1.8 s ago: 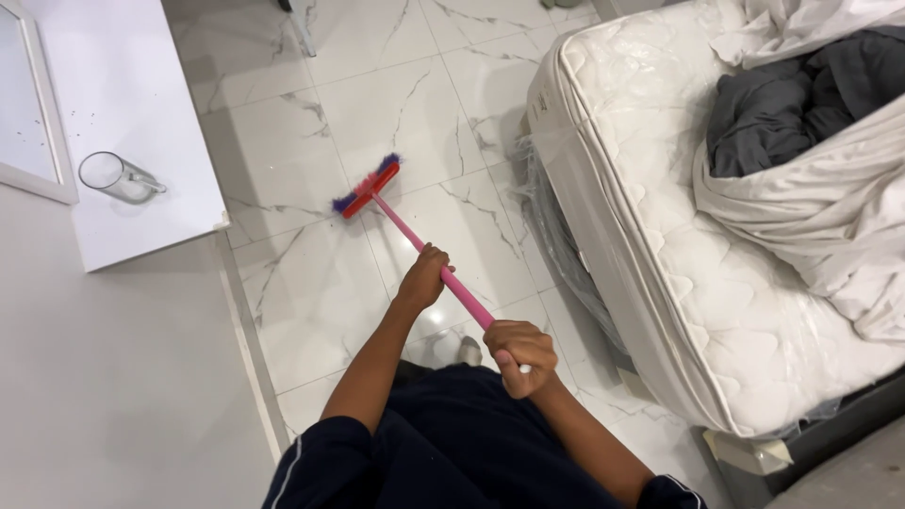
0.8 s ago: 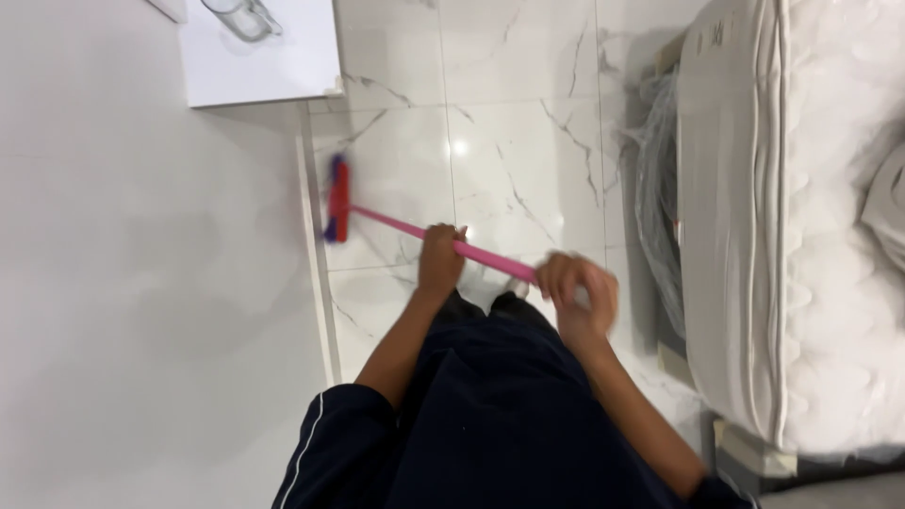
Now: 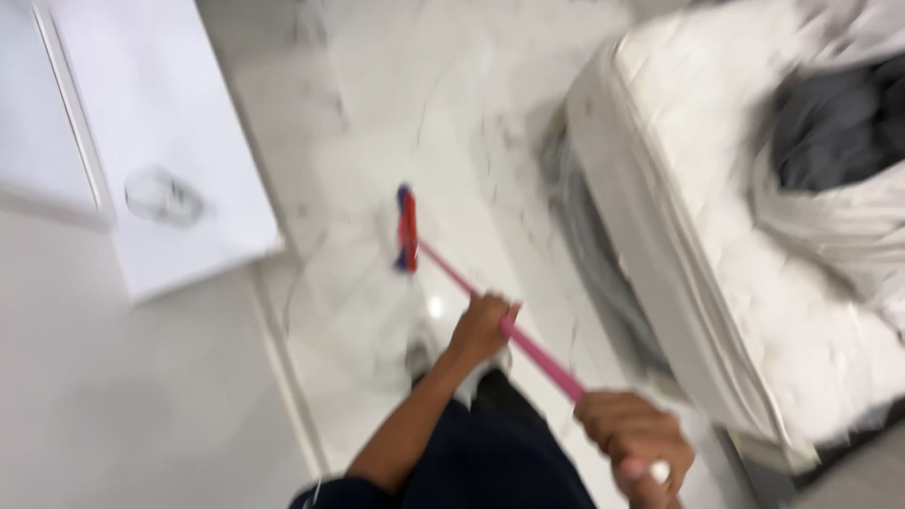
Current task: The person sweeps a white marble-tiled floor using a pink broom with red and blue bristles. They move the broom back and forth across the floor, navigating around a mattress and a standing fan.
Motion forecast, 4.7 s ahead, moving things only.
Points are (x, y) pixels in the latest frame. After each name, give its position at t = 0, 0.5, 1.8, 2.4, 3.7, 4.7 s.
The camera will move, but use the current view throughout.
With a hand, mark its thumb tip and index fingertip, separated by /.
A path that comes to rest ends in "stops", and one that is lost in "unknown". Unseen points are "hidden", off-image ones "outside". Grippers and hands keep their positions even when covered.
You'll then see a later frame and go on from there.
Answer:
pink broom with red and blue head: (460, 281) (502, 251) (551, 283) (534, 293) (518, 292) (411, 411)
left hand: (519, 295)/(506, 304) (531, 289)/(527, 291) (582, 300)/(565, 317) (570, 314)/(551, 324) (531, 298)/(521, 305) (450, 372)/(450, 387)
right hand: (630, 453)/(614, 453) (623, 325)/(607, 361) (765, 421)/(782, 423) (676, 364)/(673, 401) (651, 392)/(654, 413) (561, 403)/(584, 412)

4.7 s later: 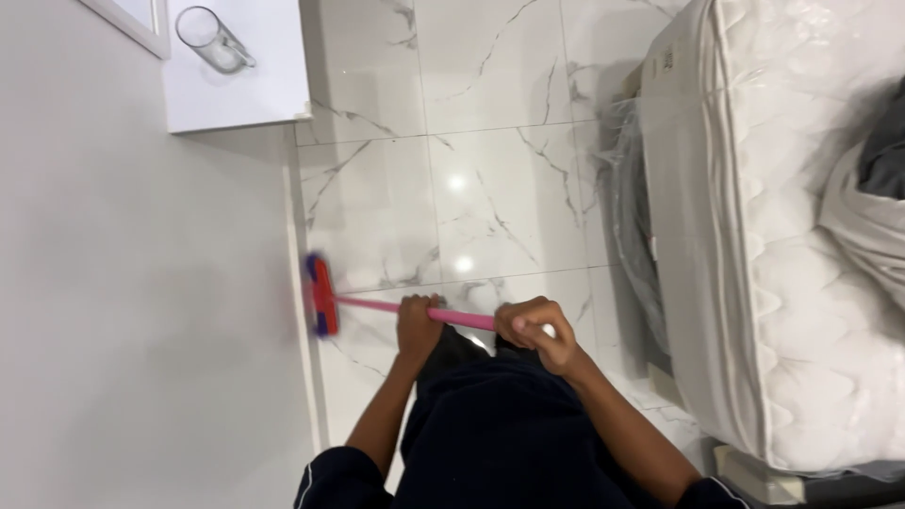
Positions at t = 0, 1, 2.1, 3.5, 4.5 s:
pink broom with red and blue head: (386, 307) (486, 200) (469, 364) (545, 312) (536, 336)
left hand: (439, 295)/(436, 311) (520, 256)/(504, 260) (495, 336)/(491, 335) (585, 362)/(562, 356) (569, 333)/(552, 347)
right hand: (520, 322)/(543, 343) (544, 356)/(533, 383) (610, 404)/(624, 424) (646, 442)/(622, 443) (665, 452)/(674, 484)

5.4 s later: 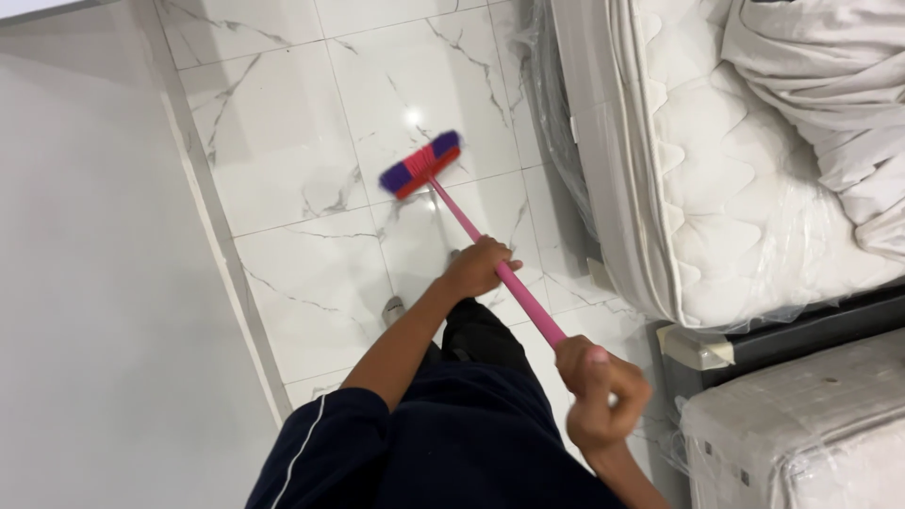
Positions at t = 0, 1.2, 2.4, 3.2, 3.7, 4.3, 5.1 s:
pink broom with red and blue head: (468, 226) (393, 311) (308, 349) (406, 357) (423, 280) (365, 362) (447, 384)
left hand: (518, 262)/(498, 268) (471, 339)/(457, 347) (390, 349)/(383, 355) (480, 363)/(456, 377) (473, 315)/(459, 319) (447, 400)/(436, 408) (504, 363)/(488, 377)
right hand: (599, 349)/(588, 390) outside outside outside outside outside outside

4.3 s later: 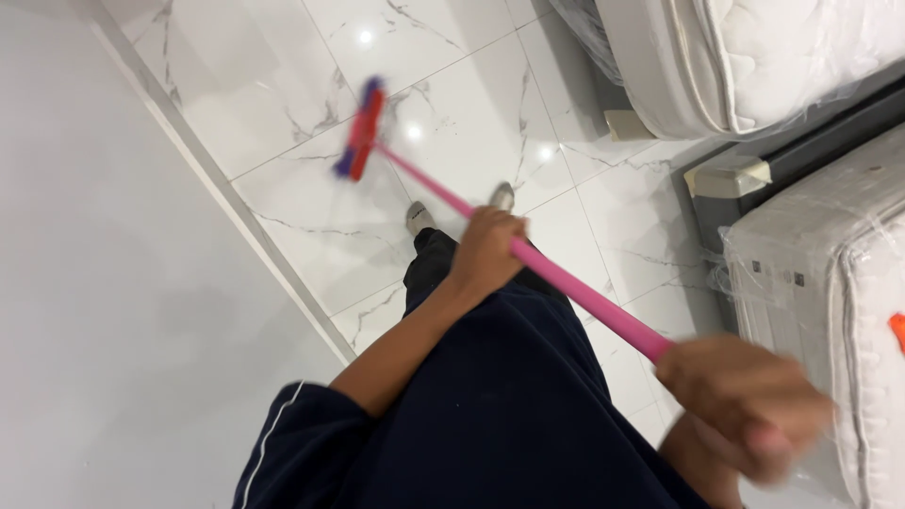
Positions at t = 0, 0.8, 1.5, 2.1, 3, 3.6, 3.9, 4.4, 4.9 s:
pink broom with red and blue head: (454, 201) (535, 215) (581, 192) (466, 306) (517, 312) (531, 278) (610, 262) (584, 222) (513, 329)
left hand: (532, 240)/(521, 253) (570, 203)/(556, 224) (599, 210)/(582, 219) (508, 269)/(505, 281) (565, 286)/(540, 301) (546, 254)/(538, 263) (628, 251)/(613, 267) (597, 245)/(587, 245) (560, 323)/(551, 329)
right hand: (747, 408)/(722, 427) (724, 315)/(733, 346) (787, 311)/(752, 343) (720, 342)/(663, 344) outside (699, 338)/(706, 360) (881, 374)/(843, 383) (737, 342)/(725, 349) (806, 475)/(769, 482)

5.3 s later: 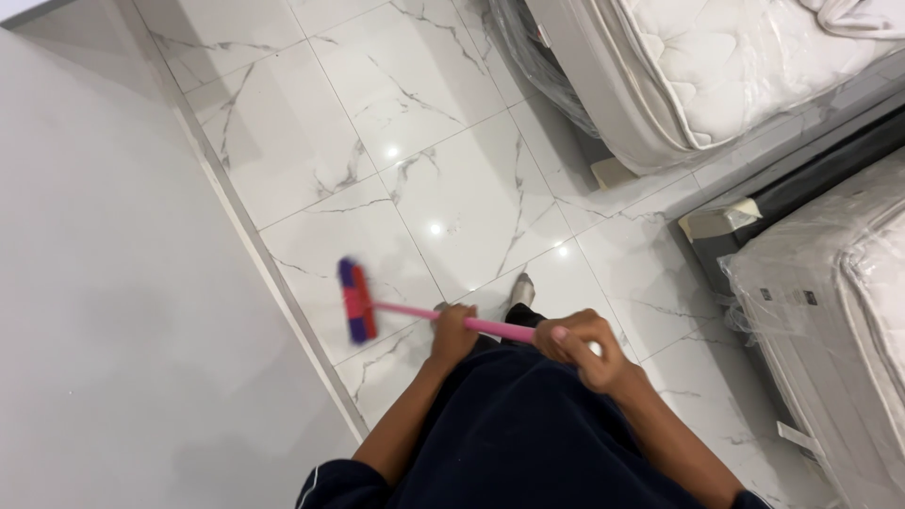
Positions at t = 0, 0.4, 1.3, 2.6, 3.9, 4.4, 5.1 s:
pink broom with red and blue head: (420, 312) (507, 264) (569, 229) (604, 269) (421, 301) (491, 268) (504, 227)
left hand: (473, 314)/(472, 322) (563, 284)/(547, 298) (617, 288)/(601, 300) (636, 306)/(625, 315) (474, 309)/(470, 322) (535, 286)/(523, 308) (543, 276)/(528, 281)
right hand: (558, 329)/(580, 362) (678, 348)/(694, 383) (815, 319)/(801, 373) (814, 363)/(816, 399) (591, 363)/(612, 368) (597, 367)/(636, 397) (644, 345)/(617, 386)

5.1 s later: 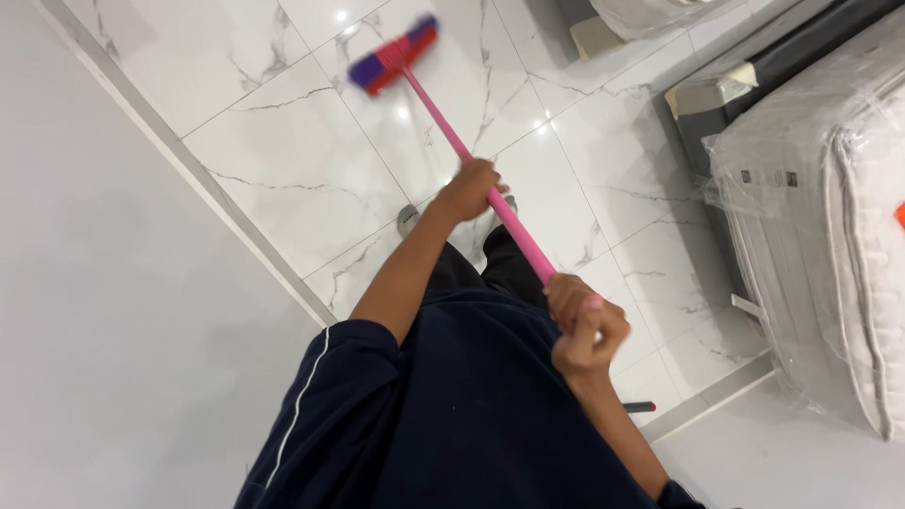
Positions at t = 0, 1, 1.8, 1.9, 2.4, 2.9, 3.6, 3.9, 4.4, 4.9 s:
pink broom with red and blue head: (454, 140) (404, 231) (548, 116) (560, 133) (505, 251) (377, 318) (455, 298) (367, 300) (464, 266) (465, 203)
left hand: (507, 187)/(490, 193) (462, 232)/(456, 247) (568, 166)/(548, 171) (579, 174)/(557, 182) (565, 272)/(541, 288) (427, 278)/(424, 298) (525, 298)/(505, 315) (429, 281)/(424, 279) (513, 257)/(500, 270) (522, 226)/(504, 235)
right hand: (603, 298)/(573, 335) (551, 319)/(584, 345) (702, 265)/(678, 269) (687, 263)/(673, 292) (779, 477)/(742, 465) (515, 366)/(549, 387) outside (539, 384)/(549, 398) (585, 372)/(601, 402) (604, 383)/(611, 398)

